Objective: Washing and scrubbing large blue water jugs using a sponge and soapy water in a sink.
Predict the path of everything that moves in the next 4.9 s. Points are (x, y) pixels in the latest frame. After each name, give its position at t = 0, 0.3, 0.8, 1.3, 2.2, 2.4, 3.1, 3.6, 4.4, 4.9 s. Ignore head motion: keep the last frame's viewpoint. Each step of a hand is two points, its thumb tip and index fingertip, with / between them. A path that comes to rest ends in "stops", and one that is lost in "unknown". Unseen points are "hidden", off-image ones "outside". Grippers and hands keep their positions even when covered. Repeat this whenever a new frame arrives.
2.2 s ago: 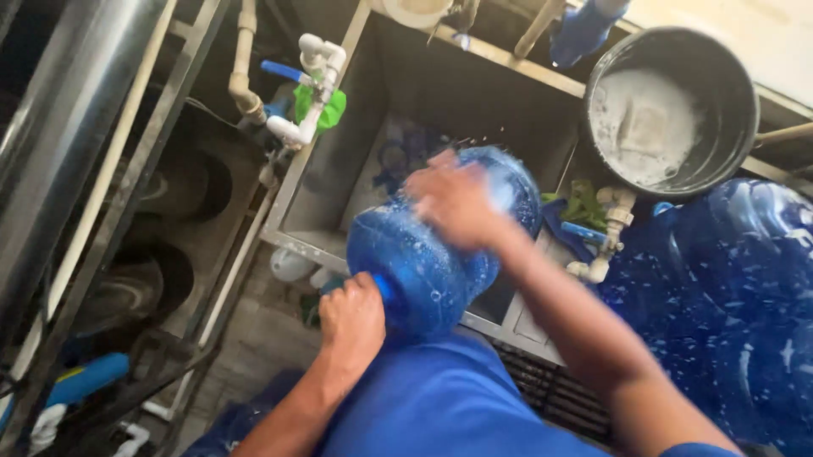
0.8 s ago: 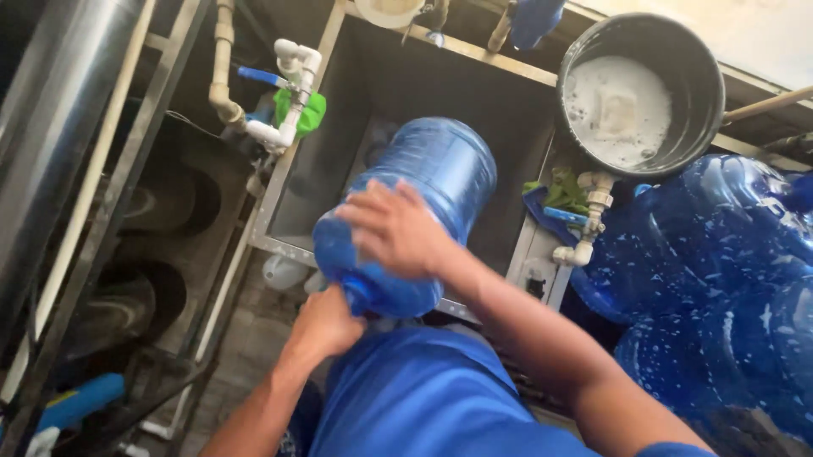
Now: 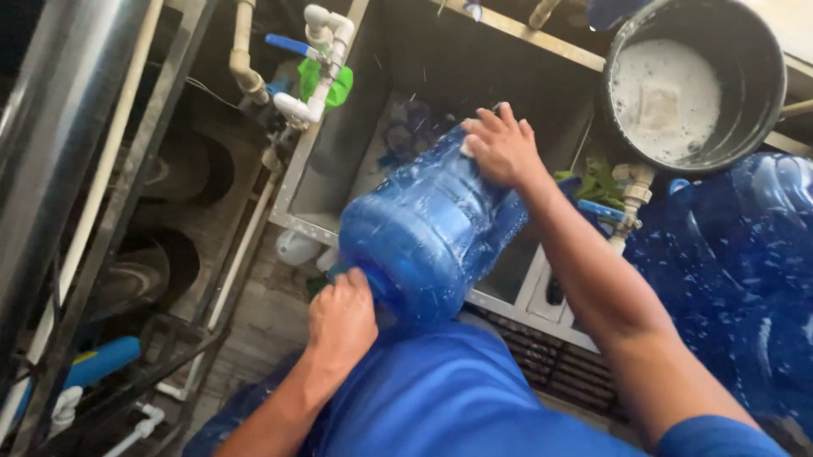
large blue water jug: (432, 226) (439, 208) (431, 215) (437, 213) (418, 196) (438, 212) (431, 207) (438, 213) (416, 217) (396, 186)
whitish scrubbing sponge: (483, 143) (468, 154) (441, 173) (374, 224) (369, 206) (368, 201) (377, 200) (372, 235) (450, 159) (383, 191)
left hand: (357, 296)/(354, 285) (355, 292)/(350, 279) (355, 296)/(345, 295) (353, 299)/(350, 295) (358, 309)/(352, 296) (363, 310)/(348, 287) (345, 281)/(341, 278) (367, 322)/(359, 309) (352, 302)/(331, 279) (341, 278)/(325, 269)
right hand: (466, 147)/(456, 131) (378, 239)/(357, 205) (426, 188)/(408, 163) (356, 234)/(335, 193) (392, 278)/(390, 224) (358, 201)/(355, 172) (380, 220)/(371, 202) (363, 247)/(346, 219) (425, 169)/(421, 145) (396, 195)/(392, 154)

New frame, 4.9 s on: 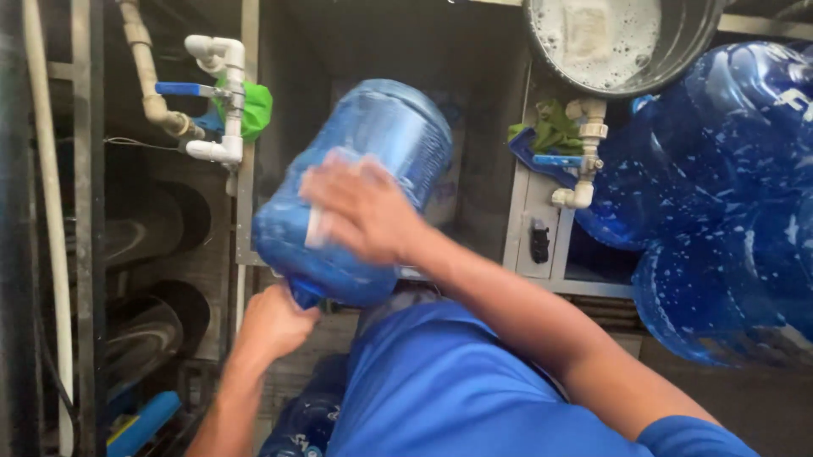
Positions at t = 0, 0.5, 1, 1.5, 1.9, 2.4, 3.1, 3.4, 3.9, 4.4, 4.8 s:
large blue water jug: (353, 193) (389, 175) (426, 198) (426, 185) stops
whitish scrubbing sponge: (333, 209) (534, 79) (496, 219) (512, 212) (519, 204) stops
round black basin: (622, 19) (622, 19) (622, 19) (622, 19) (622, 19) outside outside (519, 28) (451, 61) (443, 91) (425, 92)
blue pipe cap: outside outside outside outside outside outside outside outside outside (447, 51) outside
left hand: (312, 312)/(295, 307) (374, 244)/(358, 248) (435, 202)/(433, 200) (456, 202)/(455, 158) (471, 167)/(448, 124) (518, 12)/outside outside outside outside (475, 51)/(467, 62) outside/(470, 1)
right hand: (330, 223)/(314, 183) (545, 66)/(530, 72) (507, 210)/(516, 189) (524, 218)/(539, 184) (619, 132)/(636, 125) (627, 58)/(623, 55) (611, 81)/(607, 83) (561, 113)/(562, 113) (507, 140)/(508, 136) (496, 157)/(495, 152) (484, 154)/(481, 151)

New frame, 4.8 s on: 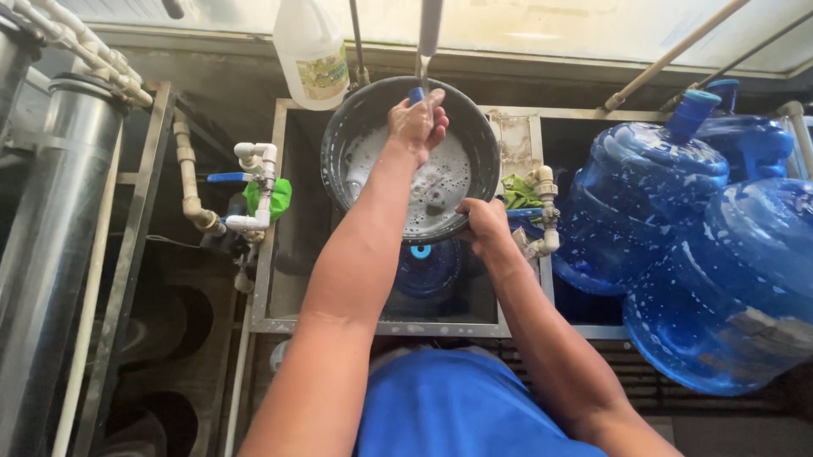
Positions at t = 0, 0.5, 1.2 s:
blue pipe cap: (417, 98) (366, 152) (335, 215)
left hand: (440, 91)/(434, 102) (378, 155)/(365, 155) (367, 207)/(357, 205)

